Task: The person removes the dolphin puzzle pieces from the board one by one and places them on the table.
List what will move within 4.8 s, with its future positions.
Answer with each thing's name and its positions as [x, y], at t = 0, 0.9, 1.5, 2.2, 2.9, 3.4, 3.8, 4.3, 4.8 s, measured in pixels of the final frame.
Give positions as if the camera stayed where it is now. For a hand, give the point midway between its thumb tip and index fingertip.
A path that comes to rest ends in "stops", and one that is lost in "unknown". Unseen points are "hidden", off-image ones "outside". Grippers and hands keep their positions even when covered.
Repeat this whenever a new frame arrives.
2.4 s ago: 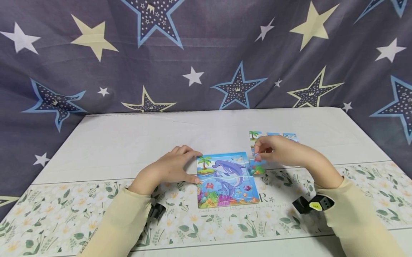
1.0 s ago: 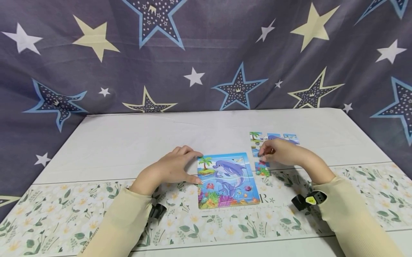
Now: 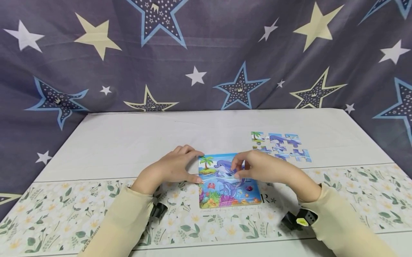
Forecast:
puzzle piece with pink coral: [228, 198] [228, 198] [226, 198] [226, 196] [241, 192] [257, 177] [274, 167] [281, 162] [284, 167]
right hand: [230, 174] [220, 193] [220, 193] [221, 196] [235, 185] [251, 169] [265, 160] [275, 155] [274, 160]

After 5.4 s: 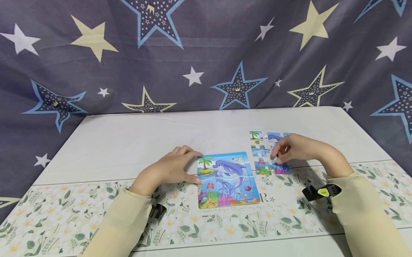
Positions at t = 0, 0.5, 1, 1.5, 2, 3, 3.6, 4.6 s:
puzzle piece with small fish: [247, 192] [247, 192] [247, 192] [247, 192] [247, 192] [247, 191] [246, 187] [254, 169]
right hand: [269, 159] [255, 159] [238, 173] [234, 185] [234, 190] [235, 191] [237, 176] [248, 161]

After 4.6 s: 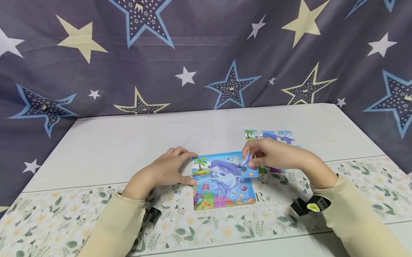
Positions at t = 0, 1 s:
puzzle piece with small fish: [248, 169] [288, 164]
right hand: [242, 161] [280, 156]

